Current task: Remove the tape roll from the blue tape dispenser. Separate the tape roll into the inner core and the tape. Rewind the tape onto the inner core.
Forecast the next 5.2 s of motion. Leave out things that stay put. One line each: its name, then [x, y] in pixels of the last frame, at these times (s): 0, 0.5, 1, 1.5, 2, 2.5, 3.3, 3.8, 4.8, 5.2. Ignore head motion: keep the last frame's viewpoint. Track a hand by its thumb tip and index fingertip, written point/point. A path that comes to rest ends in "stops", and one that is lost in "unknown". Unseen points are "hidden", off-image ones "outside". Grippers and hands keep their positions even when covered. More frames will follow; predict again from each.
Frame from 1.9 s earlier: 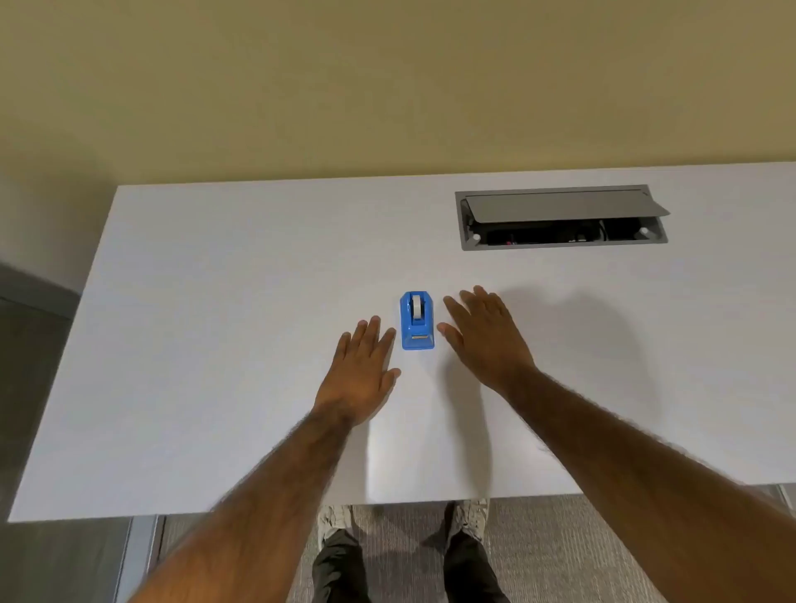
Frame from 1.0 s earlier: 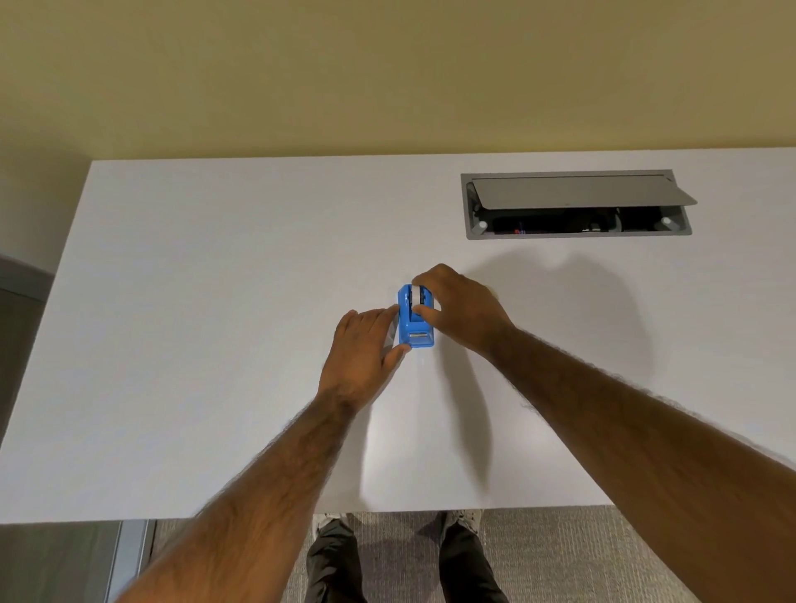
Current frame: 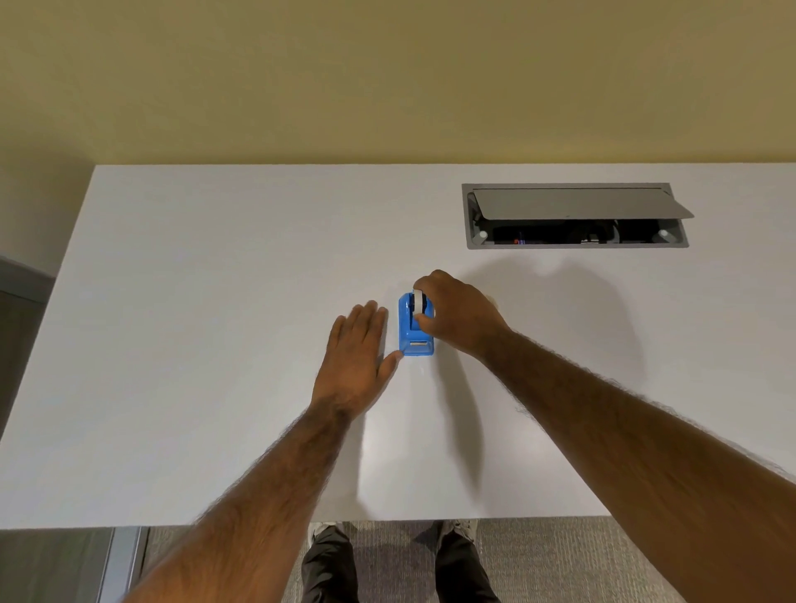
thin white tape roll: [418, 301] [421, 256] [402, 243] [410, 234] [406, 233] [409, 230] [411, 246] stops
black inner core: [424, 302] [426, 255] [407, 244] [403, 235] [411, 235] [425, 236] [453, 255] [419, 268] [401, 285] [403, 284]
left hand: [390, 347]/[374, 309] [373, 330]/[359, 300] [387, 250]/[396, 246] [397, 243]/[398, 233] [400, 243]/[397, 238] [414, 240]/[401, 226] [414, 263]/[404, 228] [410, 281]/[408, 262] [396, 292]/[400, 277] [396, 292]/[397, 276]
right hand: [420, 315]/[419, 293] [425, 270]/[422, 249] [408, 255]/[407, 228] [406, 245]/[417, 231] [408, 246]/[410, 235] [423, 244]/[425, 239] [457, 259]/[456, 251] [425, 276]/[418, 266] [494, 326]/[484, 296] [486, 314]/[477, 293]

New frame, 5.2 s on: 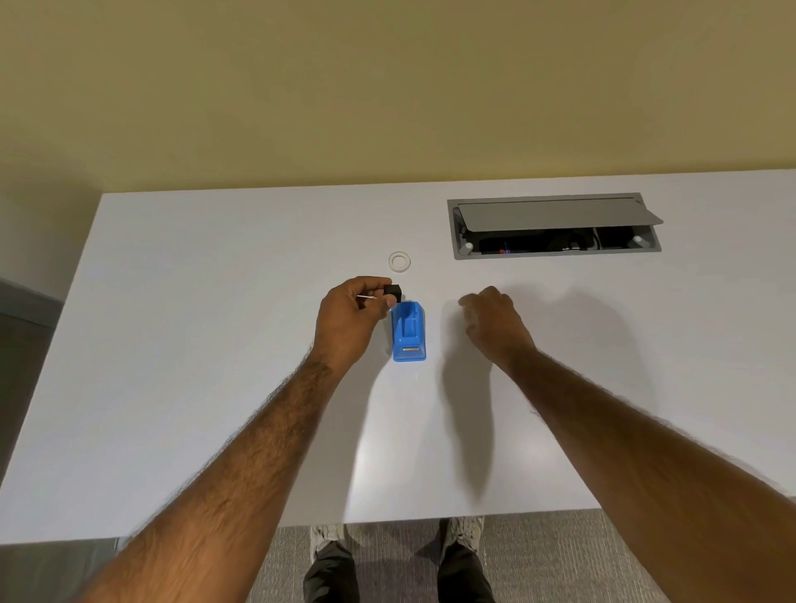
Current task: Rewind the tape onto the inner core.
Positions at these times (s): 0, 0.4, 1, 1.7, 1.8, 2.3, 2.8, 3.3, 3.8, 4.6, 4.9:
black inner core: [393, 292] [400, 283] [402, 273] [405, 274] [405, 274] hidden hidden hidden [407, 273] [406, 302] [406, 306]
thicker translucent tape roll: [469, 311] [440, 285] [414, 275] [413, 274] [413, 273] [409, 275] [412, 273] [419, 272] [414, 273] [412, 302] [413, 306]
left hand: [388, 299]/[388, 285] [392, 294]/[395, 274] [395, 284]/[397, 267] [400, 282]/[403, 267] [401, 283]/[403, 269] [399, 284]/[402, 274] [401, 281]/[402, 275] [403, 276]/[407, 268] [411, 287]/[401, 254] [413, 317]/[397, 275] [416, 318]/[394, 277]
right hand: [473, 319]/[465, 300] [438, 298]/[439, 268] [413, 289]/[412, 254] [414, 285]/[413, 254] [414, 286]/[413, 255] [412, 283]/[410, 255] [415, 278]/[413, 257] [428, 273]/[421, 270] [424, 265]/[417, 256] [413, 319]/[406, 289] [409, 321]/[406, 293]

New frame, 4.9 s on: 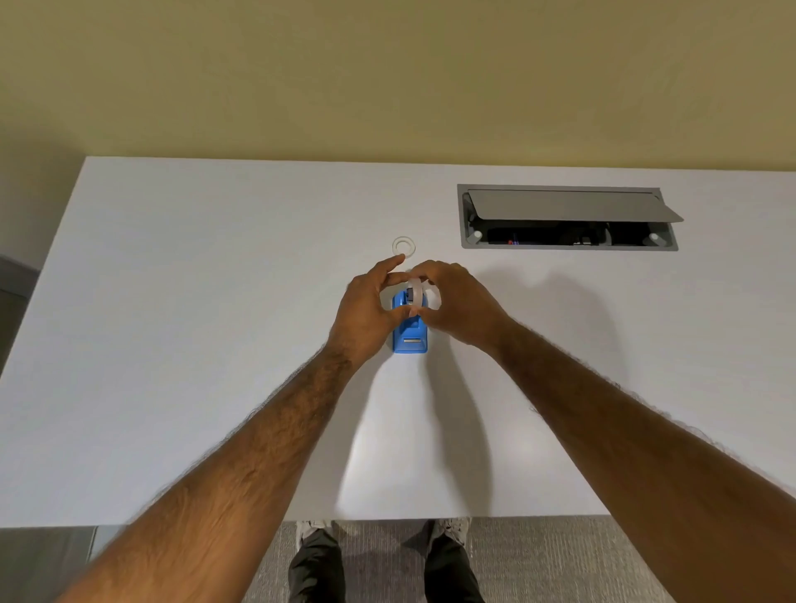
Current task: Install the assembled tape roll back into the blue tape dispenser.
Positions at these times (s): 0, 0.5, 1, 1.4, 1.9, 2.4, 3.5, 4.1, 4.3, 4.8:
left hand: [420, 308]/[398, 263] [418, 317]/[396, 269] [399, 310]/[398, 284] [386, 325]/[389, 293] [408, 326]/[400, 291] [413, 316]/[404, 289] [416, 324]/[408, 296] stops
right hand: [412, 311]/[410, 280] [408, 317]/[412, 290] [413, 317]/[412, 295] [420, 315]/[415, 293] [422, 306]/[420, 309] [408, 308]/[415, 304] [418, 291]/[416, 296] [414, 298]/[418, 295] [418, 298]/[420, 296] [414, 286]/[416, 293]

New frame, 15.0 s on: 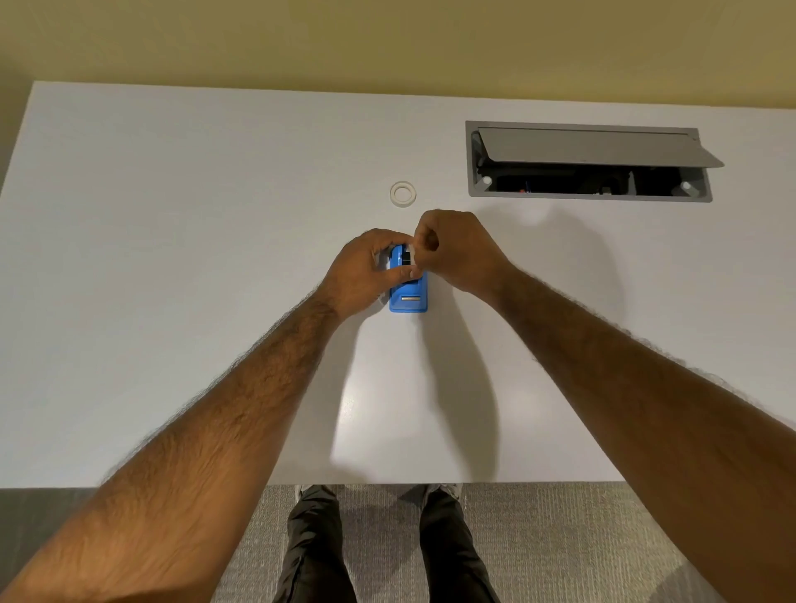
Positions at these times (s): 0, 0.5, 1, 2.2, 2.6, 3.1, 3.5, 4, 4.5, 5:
left hand: [417, 271]/[411, 248] [416, 272]/[413, 247] [417, 273]/[414, 245] [415, 275]/[411, 245] [416, 276]/[410, 247] [415, 288]/[403, 235] [411, 315]/[398, 240] stops
right hand: [421, 251]/[423, 251] [419, 250]/[422, 246] [420, 245]/[423, 249] [420, 243]/[423, 248] [419, 247]/[423, 250] [420, 251]/[423, 255] [416, 268]/[424, 269] [414, 307]/[426, 294] [419, 319]/[427, 308] [424, 317]/[423, 305]

